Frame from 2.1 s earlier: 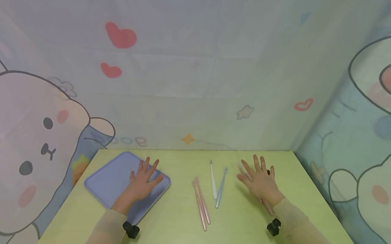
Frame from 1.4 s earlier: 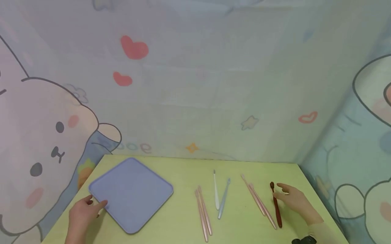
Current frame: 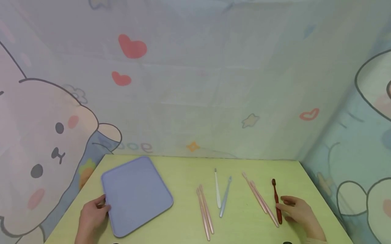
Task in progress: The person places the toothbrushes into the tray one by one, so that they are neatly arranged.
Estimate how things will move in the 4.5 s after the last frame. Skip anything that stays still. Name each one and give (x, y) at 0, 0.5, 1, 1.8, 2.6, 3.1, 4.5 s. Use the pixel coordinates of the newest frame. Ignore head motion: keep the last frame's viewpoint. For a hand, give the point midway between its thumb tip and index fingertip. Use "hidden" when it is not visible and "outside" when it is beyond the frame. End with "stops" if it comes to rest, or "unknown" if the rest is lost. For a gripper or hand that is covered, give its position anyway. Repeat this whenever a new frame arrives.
lavender plastic tray: (136, 195) (141, 194) (146, 195) (148, 193) (149, 190) stops
left hand: (110, 195) (115, 192) (123, 191) (124, 191) (126, 187) stops

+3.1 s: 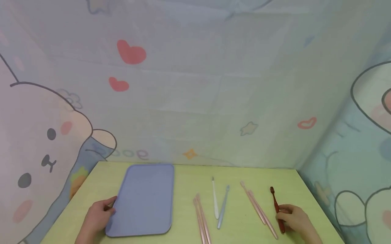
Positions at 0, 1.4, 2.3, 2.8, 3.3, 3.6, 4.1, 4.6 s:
dark red toothbrush: (277, 209) (278, 209) (266, 195) (262, 194) (249, 190) (230, 185) (205, 185) (185, 189)
right hand: (271, 205) (272, 204) (260, 192) (256, 190) (243, 187) (226, 182) (202, 183) (184, 187)

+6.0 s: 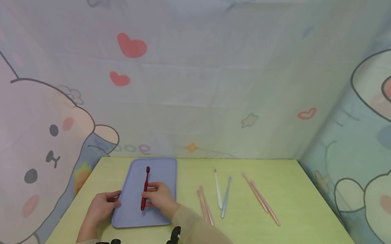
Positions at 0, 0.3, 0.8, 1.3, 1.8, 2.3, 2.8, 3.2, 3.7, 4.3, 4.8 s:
dark red toothbrush: (145, 188) (140, 190) (132, 191) (131, 192) (130, 192) (130, 193) (130, 193) (129, 193) (128, 192) (126, 193) (125, 193)
right hand: (146, 185) (141, 186) (134, 187) (132, 188) (131, 188) stops

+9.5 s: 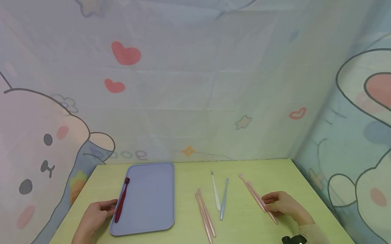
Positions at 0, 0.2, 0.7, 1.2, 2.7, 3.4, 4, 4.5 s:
pink toothbrush: (263, 203) (263, 203) (264, 203) (265, 202) (252, 191) (226, 191) (208, 189) (197, 190)
right hand: (258, 198) (258, 198) (259, 198) (259, 199) (246, 187) (221, 184) (205, 183) (194, 185)

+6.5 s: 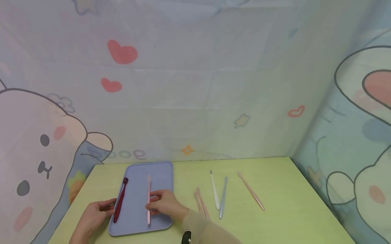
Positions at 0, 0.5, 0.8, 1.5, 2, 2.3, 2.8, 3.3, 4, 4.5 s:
pink toothbrush: (149, 200) (144, 199) (143, 200) (138, 198) (137, 198) (137, 197) (133, 197) (131, 198) stops
right hand: (149, 197) (145, 196) (143, 197) (139, 195) (137, 194) (137, 194) (135, 193) (132, 195) stops

